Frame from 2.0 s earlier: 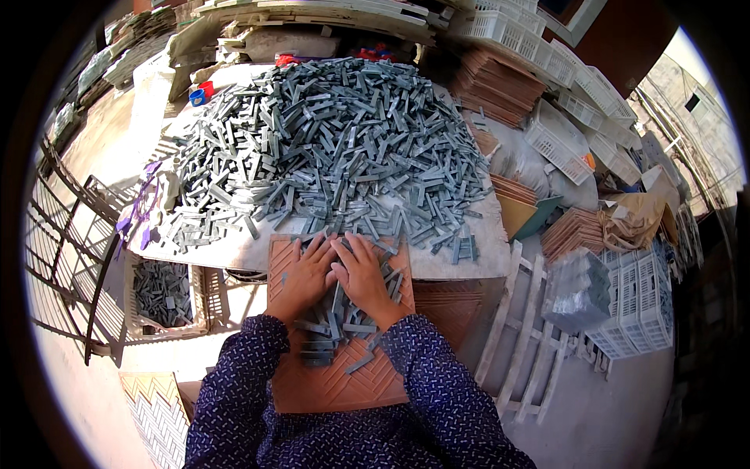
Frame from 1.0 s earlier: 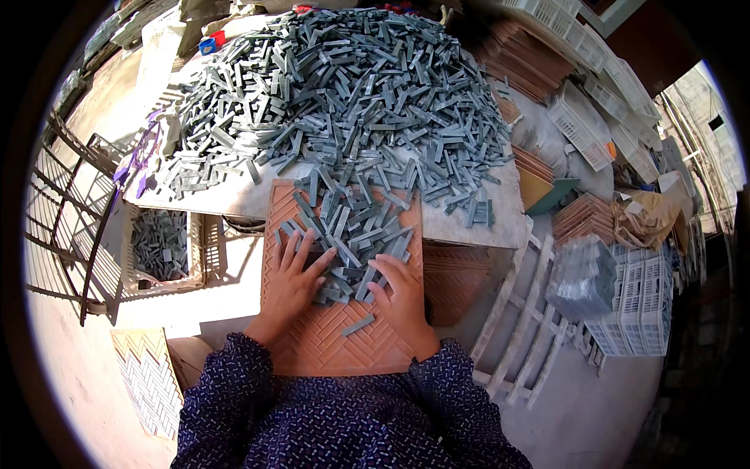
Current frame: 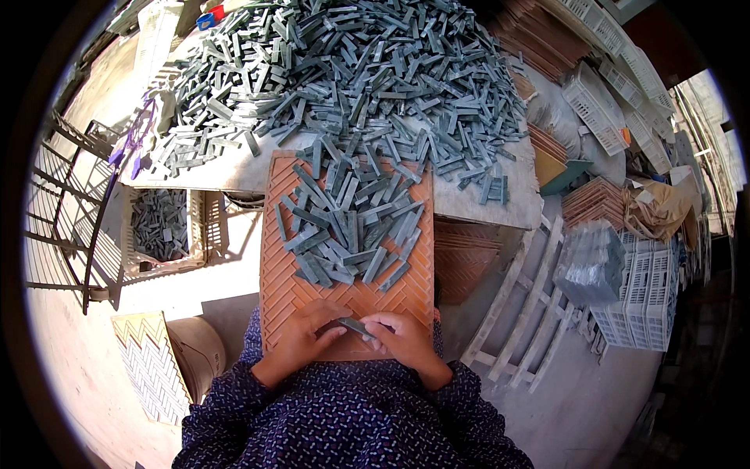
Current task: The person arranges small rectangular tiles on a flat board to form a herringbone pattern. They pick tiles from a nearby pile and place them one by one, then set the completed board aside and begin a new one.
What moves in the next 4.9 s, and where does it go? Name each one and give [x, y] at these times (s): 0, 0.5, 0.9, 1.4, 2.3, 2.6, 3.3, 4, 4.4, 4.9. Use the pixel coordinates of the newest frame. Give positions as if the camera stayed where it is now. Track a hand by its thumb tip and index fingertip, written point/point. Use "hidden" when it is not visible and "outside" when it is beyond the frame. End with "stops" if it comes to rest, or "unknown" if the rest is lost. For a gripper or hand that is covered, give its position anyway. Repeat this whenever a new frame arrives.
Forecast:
grey rectangular tile: [352, 326] [345, 315] [346, 315] [384, 323] [384, 319] [388, 314] [388, 320] stops
grey rectangular tile: [394, 277] [392, 280] [418, 308] [414, 323] [412, 322] [408, 319] [414, 323] stops
grey rectangular tile: hidden hidden [384, 264] [384, 264] [384, 264] [384, 264] [389, 265] [407, 309] [410, 310] [413, 313]
left hand: [341, 329]/[347, 311] [330, 324]/[330, 310] [332, 325]/[332, 310] [370, 338]/[368, 327] [376, 336]/[371, 329] [382, 332]/[379, 322] [369, 283]/[362, 279] [377, 325]/[377, 314] [374, 325]/[378, 309] [376, 325]/[383, 308]
right hand: [368, 324]/[357, 323] [402, 283]/[396, 271] [418, 316]/[422, 301] [415, 333]/[420, 321] [411, 330]/[416, 319] [409, 329]/[413, 320] [407, 267]/[404, 257] [411, 312]/[411, 304] [397, 311]/[397, 300] [401, 284]/[401, 273]

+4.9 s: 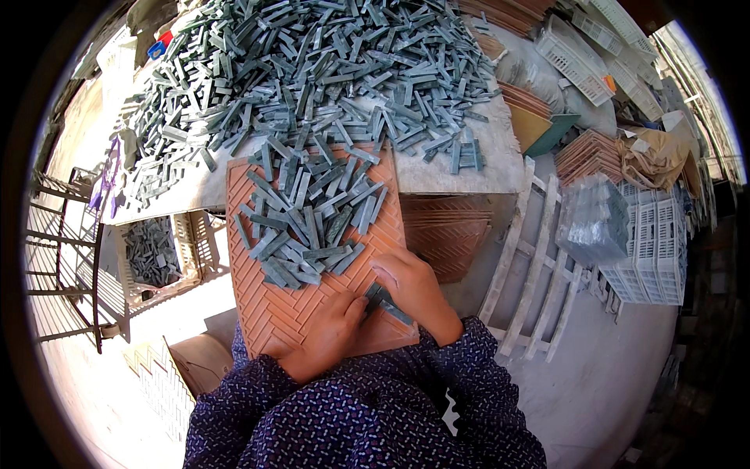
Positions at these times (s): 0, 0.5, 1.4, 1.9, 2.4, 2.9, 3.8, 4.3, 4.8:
grey rectangular tile: [348, 259] [379, 266] [395, 292] stops
grey rectangular tile: hidden [361, 214] [361, 214] [371, 249] [388, 275] stops
grey rectangular tile: [367, 215] [367, 215] [367, 215] [367, 215] [367, 215] [367, 209] [386, 261] stops
grey rectangular tile: hidden hidden hidden hidden hidden hidden [366, 268] [369, 283] hidden
left hand: [360, 318]/[364, 300] [336, 280]/[345, 257] [326, 262]/[336, 236] [343, 268]/[341, 245] [336, 264]/[343, 237] [342, 263]/[348, 240] [354, 275]/[350, 266] [358, 299]/[360, 282] [349, 288]/[345, 269]
right hand: [377, 273]/[374, 262] [391, 275]/[387, 262] [366, 230]/[381, 209] [387, 253]/[387, 236] [397, 281]/[397, 274] [372, 215]/[385, 193] [397, 269]/[395, 258] [399, 267]/[397, 255] [365, 227]/[378, 197]

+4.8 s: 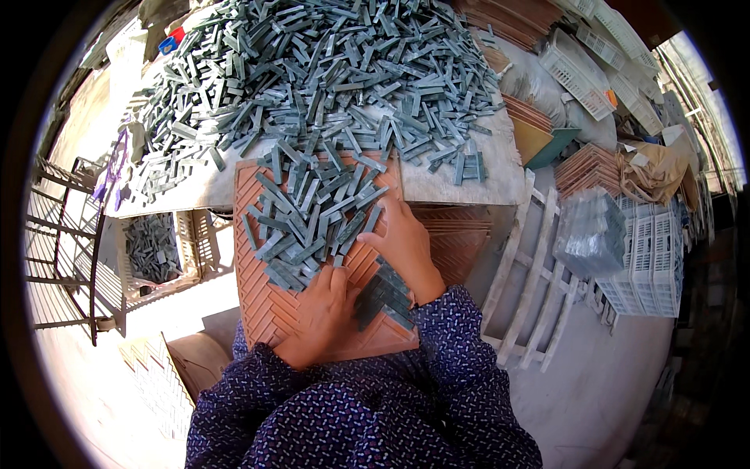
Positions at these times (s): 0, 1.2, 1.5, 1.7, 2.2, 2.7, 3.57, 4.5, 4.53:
grey rectangular tile: [373, 219] [385, 254] [384, 254] [384, 251] [389, 256] [389, 256] hidden hidden hidden
grey rectangular tile: [337, 263] [336, 259] [334, 263] [340, 266] [359, 277] [363, 288] hidden [369, 260] [369, 260]
left hand: [350, 293]/[348, 274] [326, 297]/[331, 273] [325, 298]/[331, 275] [328, 296]/[333, 276] [343, 303]/[346, 284] [348, 299]/[347, 288] [352, 286]/[350, 281] [352, 295]/[360, 272] [352, 294]/[360, 271]
right hand: [368, 234]/[382, 205] [395, 256]/[397, 254] [390, 261]/[398, 255] [386, 256]/[394, 250] [405, 273]/[408, 267] [403, 277]/[407, 273] [365, 238]/[358, 229] [390, 232]/[387, 216] [388, 225]/[386, 210]

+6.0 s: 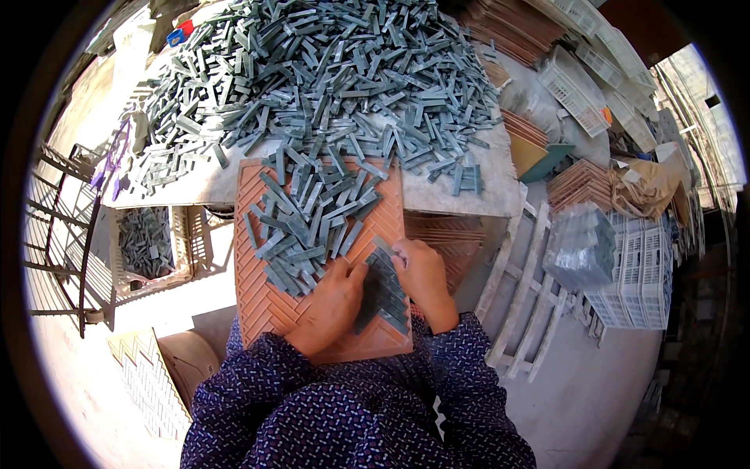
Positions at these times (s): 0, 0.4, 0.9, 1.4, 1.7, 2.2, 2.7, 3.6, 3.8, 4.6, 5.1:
grey rectangular tile: [384, 247] [385, 248] [384, 248] [383, 246] [384, 247] [383, 245] [387, 264] [394, 251] [392, 252] hidden hidden
grey rectangular tile: hidden hidden hidden hidden hidden hidden [371, 205] [371, 205] [371, 205] [374, 200] [394, 245]
left hand: [355, 281]/[362, 268] [355, 283]/[362, 269] [355, 295]/[357, 279] [363, 293]/[371, 266] [378, 303]/[378, 259] [384, 304]/[385, 256] [341, 310]/[342, 302] [237, 258]/[243, 248] [270, 277]/[275, 264] [361, 242]/[352, 232] [362, 268]/[354, 259]
right hand: [395, 259]/[398, 251] [395, 256]/[398, 247] [390, 260]/[395, 251] [395, 260]/[399, 251] [397, 273]/[400, 267] [392, 257]/[398, 249] [359, 310]/[356, 298] [405, 257]/[403, 244] [403, 259]/[402, 250] [379, 208]/[376, 191] [400, 258]/[401, 244]

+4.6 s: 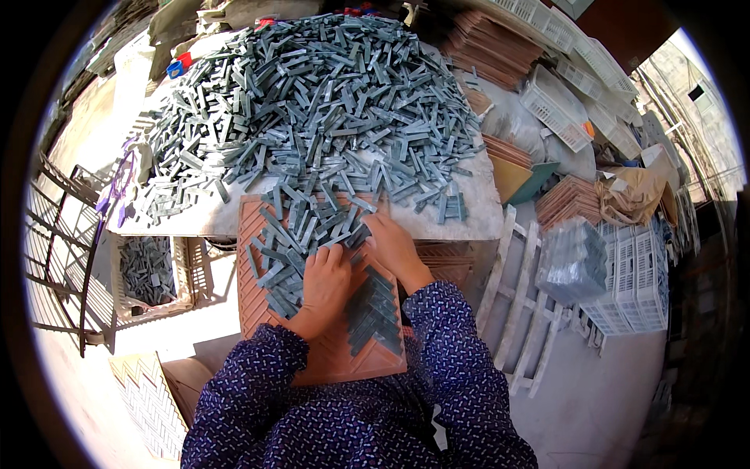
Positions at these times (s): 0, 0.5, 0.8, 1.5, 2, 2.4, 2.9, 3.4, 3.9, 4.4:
grey rectangular tile: [364, 232] [384, 273] [379, 268] hidden hidden hidden hidden hidden hidden hidden
grey rectangular tile: hidden [362, 231] [362, 231] [362, 231] [365, 228] [360, 267] [354, 279] [354, 278] [355, 277] hidden
grey rectangular tile: hidden hidden hidden hidden hidden [340, 274] [340, 274] [340, 272] [351, 265] [356, 260]
left hand: [354, 271]/[346, 262] [356, 295]/[348, 287] [351, 298]/[346, 287] [341, 305]/[345, 288] [344, 306]/[349, 283] [323, 301]/[328, 286] [333, 298]/[333, 282] [329, 289]/[329, 274] [328, 290]/[331, 281] [342, 287]/[348, 274]
right hand: [369, 240]/[366, 223] [391, 285]/[391, 272] [386, 280]/[386, 269] [360, 282]/[356, 275] [360, 244]/[371, 231] [373, 266]/[367, 256] [362, 277]/[359, 269] [350, 272]/[347, 267] [364, 261]/[362, 254] [365, 256]/[362, 248]

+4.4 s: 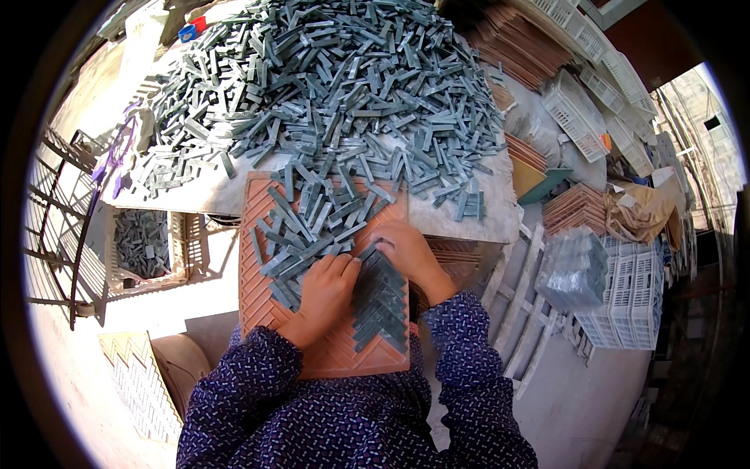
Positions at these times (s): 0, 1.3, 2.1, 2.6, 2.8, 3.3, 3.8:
grey rectangular tile: [376, 209] [376, 209] [368, 212] [390, 243] stops
left hand: [351, 277]/[358, 264] [340, 270]/[349, 250] [343, 274]/[349, 254] stops
right hand: [377, 246]/[374, 237] [377, 238]/[371, 223] [382, 204]/[378, 197] [403, 255]/[402, 247] [400, 261]/[401, 254] [395, 258]/[400, 251] [390, 212]/[393, 202]

